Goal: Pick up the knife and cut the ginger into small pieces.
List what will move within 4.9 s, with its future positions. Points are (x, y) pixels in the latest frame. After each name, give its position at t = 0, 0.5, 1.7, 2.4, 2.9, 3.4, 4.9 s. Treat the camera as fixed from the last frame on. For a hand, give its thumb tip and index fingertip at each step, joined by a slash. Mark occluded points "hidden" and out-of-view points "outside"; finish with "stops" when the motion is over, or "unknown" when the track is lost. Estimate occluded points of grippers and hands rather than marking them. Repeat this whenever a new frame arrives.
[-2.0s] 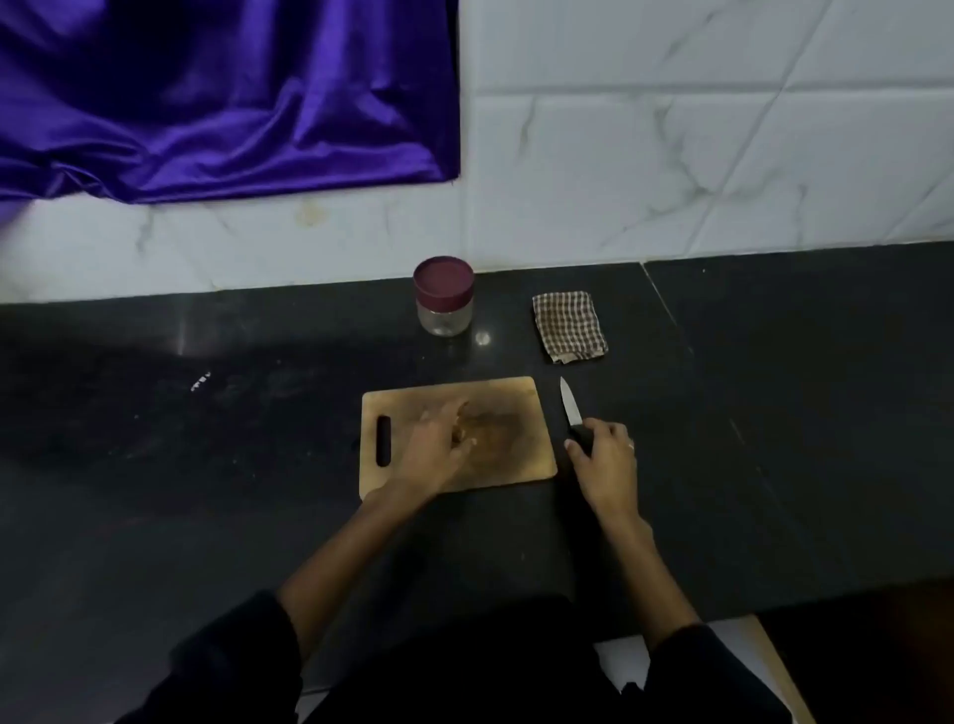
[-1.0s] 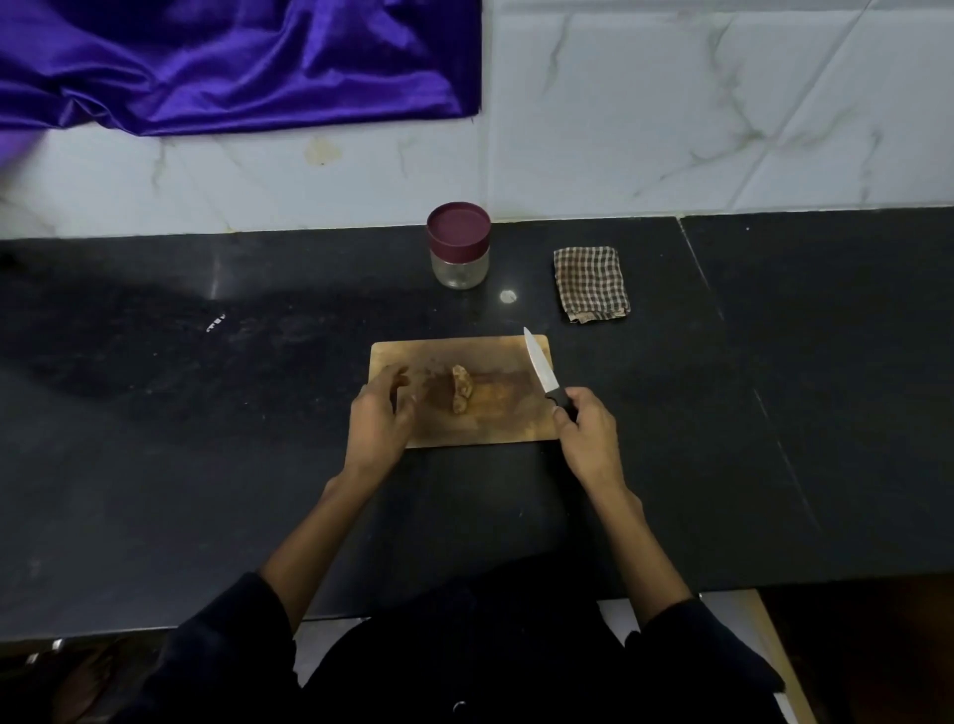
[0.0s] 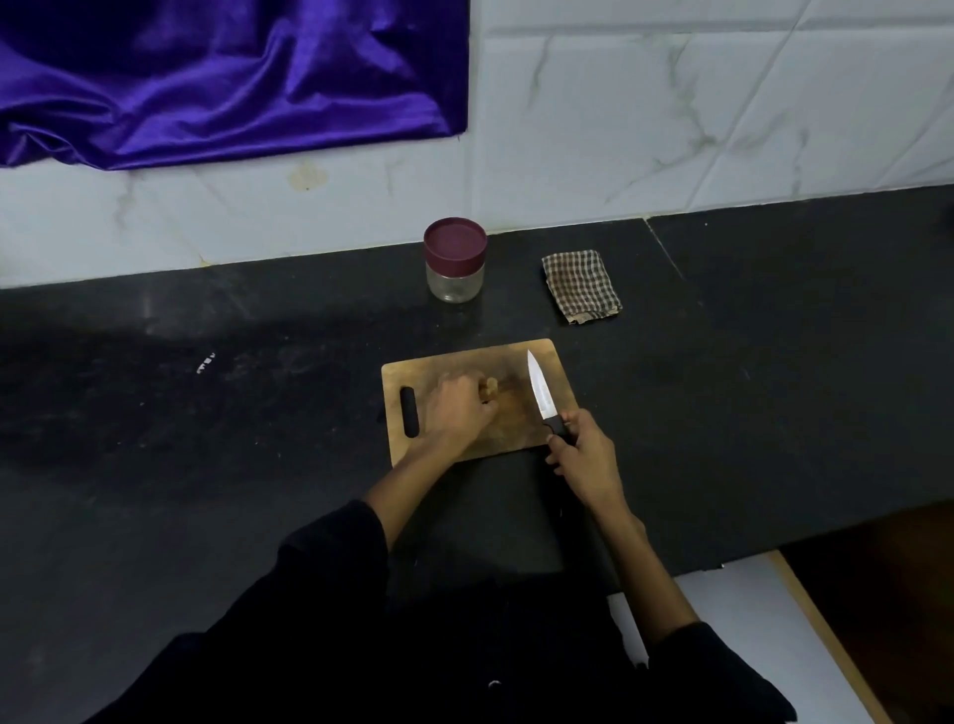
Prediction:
small knife with black handle: (549, 409) (541, 419) (522, 397) (516, 396) (536, 418) (524, 405) (516, 389)
left hand: (489, 399)/(484, 391) (504, 406)/(505, 392) stops
right hand: (552, 437)/(552, 424) (546, 437)/(542, 429) (521, 412)/(524, 419) (517, 414)/(522, 420) (538, 437)/(542, 445) (524, 423)/(528, 427) (517, 411)/(520, 414)

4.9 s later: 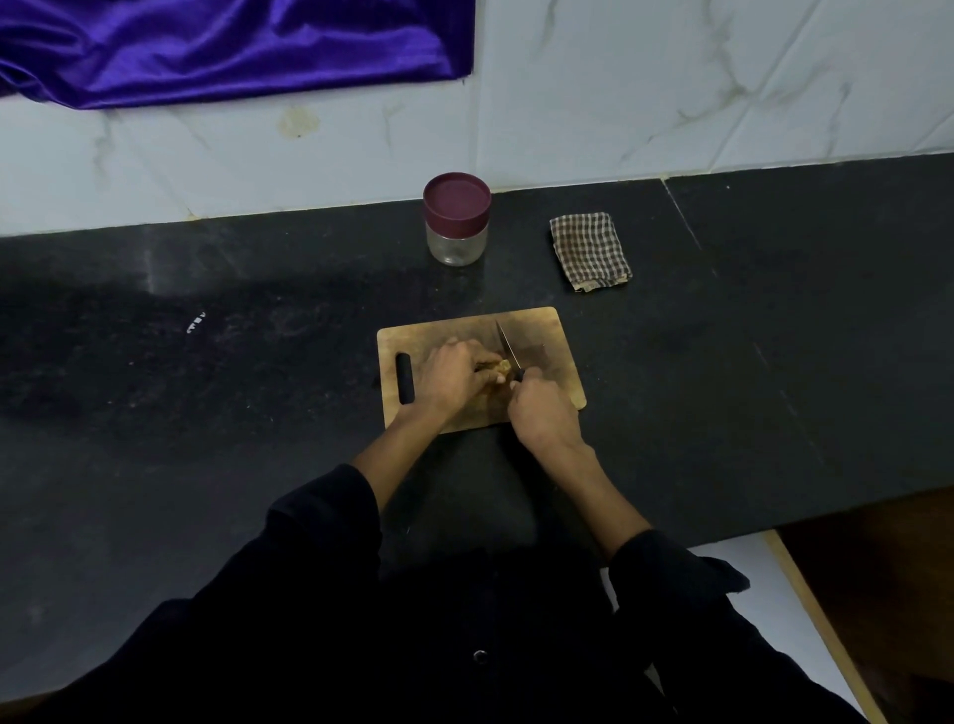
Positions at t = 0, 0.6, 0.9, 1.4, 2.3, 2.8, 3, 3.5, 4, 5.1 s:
small knife with black handle: (516, 360) (530, 403) (522, 383) (514, 367) (515, 376) (523, 391) (534, 382) (518, 375) (524, 367) (510, 364)
right hand: (515, 383)/(519, 386) (531, 418)/(535, 426) (520, 403)/(525, 413) (514, 387)/(518, 392) (518, 394)/(520, 399) (528, 409)/(532, 418) (532, 402)/(535, 410) (514, 397)/(518, 400) (518, 386)/(522, 391) (511, 386)/(513, 386)

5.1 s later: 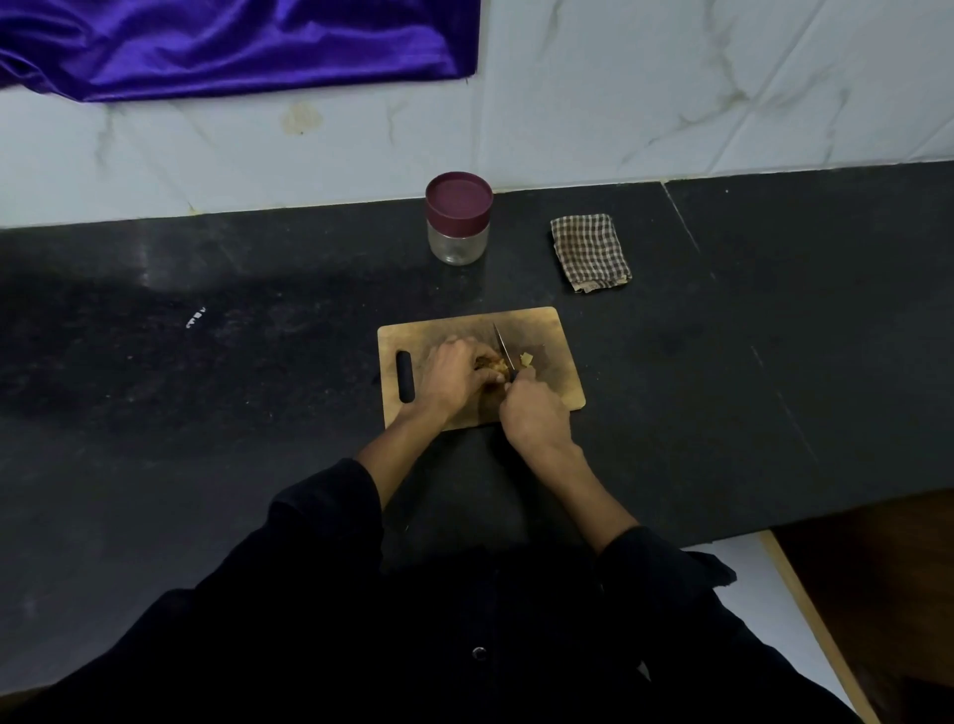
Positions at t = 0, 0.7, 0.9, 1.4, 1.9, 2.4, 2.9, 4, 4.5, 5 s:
small knife with black handle: (510, 363) (510, 365) (516, 386) (518, 391) (529, 396) (522, 379) (515, 376) (509, 366) (514, 380) (523, 400)
right hand: (511, 385)/(512, 385) (510, 386)/(514, 387) (519, 404)/(524, 407) (522, 414)/(525, 417) (526, 410)/(529, 417) (518, 398)/(521, 407) (513, 397)/(517, 401) (512, 386)/(514, 384) (513, 400)/(517, 401) (524, 419)/(529, 424)

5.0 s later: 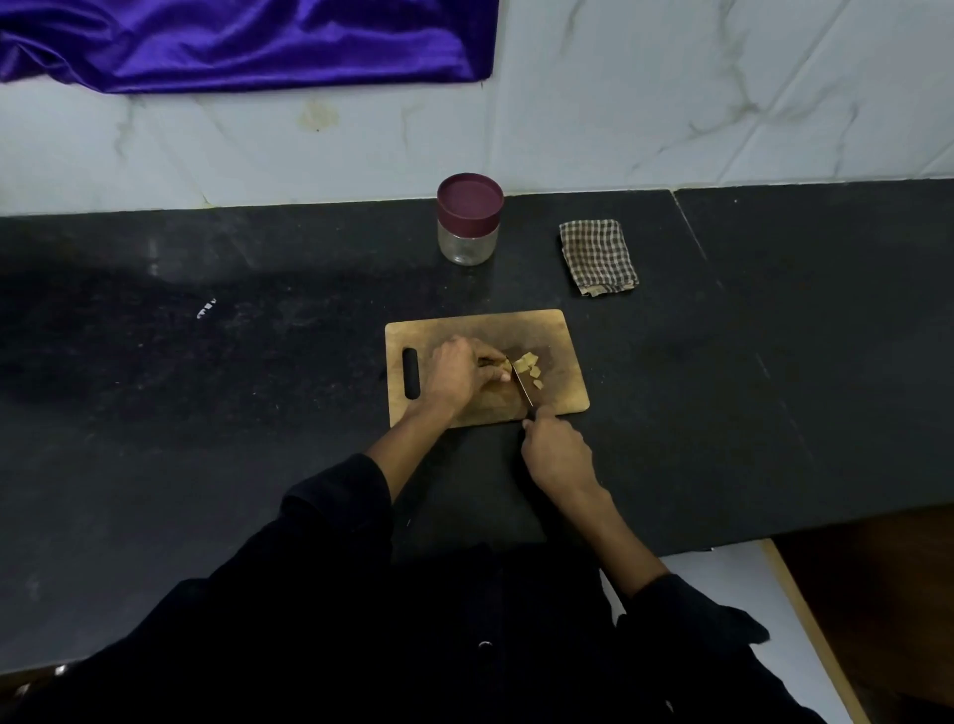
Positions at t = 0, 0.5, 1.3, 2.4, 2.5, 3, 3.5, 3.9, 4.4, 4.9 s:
small knife with black handle: (528, 400) (526, 382) (522, 378) (519, 377) (517, 374) (525, 397) (522, 374) (515, 375) (508, 363) (515, 366)
right hand: (528, 419)/(532, 425) (523, 403)/(528, 413) (517, 400)/(522, 404) (522, 400)/(525, 401) (520, 393)/(521, 393) (526, 418)/(530, 424) (519, 396)/(522, 402) (515, 395)/(519, 399) stops

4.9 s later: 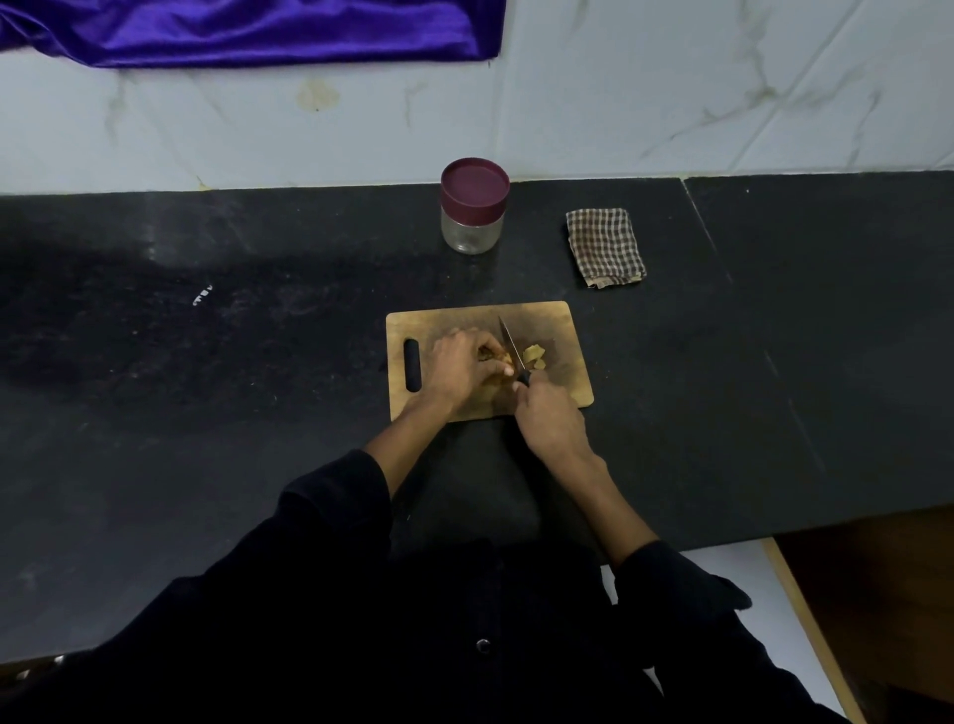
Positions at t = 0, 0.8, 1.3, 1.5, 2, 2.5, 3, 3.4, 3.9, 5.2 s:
small knife with black handle: (519, 360) (518, 359) (517, 360) (515, 358) (513, 355) (526, 388) (534, 379) (533, 398) (550, 377) (526, 373)
right hand: (516, 382)/(519, 387) (516, 380)/(520, 381) (517, 384)/(519, 383) (517, 380)/(521, 379) (514, 372)/(517, 376) (524, 411)/(527, 417) (530, 395)/(523, 404) (535, 410)/(538, 426) (549, 386)/(551, 402) (521, 394)/(524, 399)

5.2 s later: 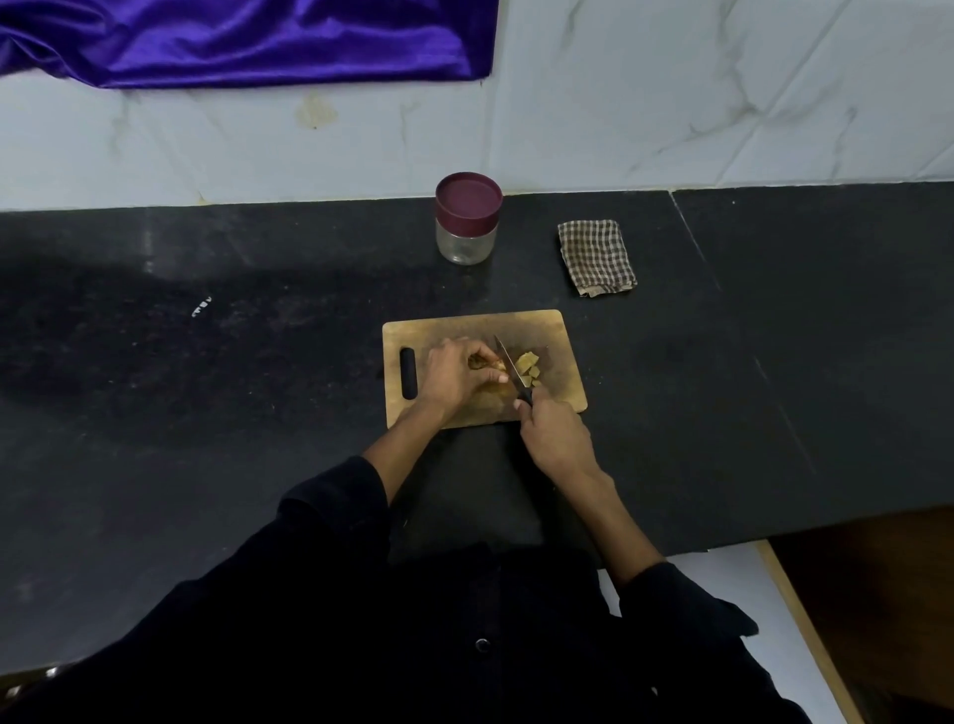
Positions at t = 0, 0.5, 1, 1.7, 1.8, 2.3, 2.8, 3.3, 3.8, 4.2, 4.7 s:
small knife with black handle: (520, 379) (514, 382) (503, 363) (511, 385) (511, 387) (505, 369) (524, 383) (514, 377) (513, 377) (508, 369) (506, 363)
left hand: (506, 382)/(498, 368) (494, 381)/(495, 365) stops
right hand: (516, 400)/(519, 405) (515, 403)/(520, 407) (509, 382)/(513, 381) (518, 412)/(519, 411) (518, 412)/(519, 412) (512, 392)/(514, 389) (521, 394)/(520, 404) (510, 397)/(517, 399) (512, 395)/(519, 397) (509, 387)/(514, 389) (508, 384)/(512, 385)

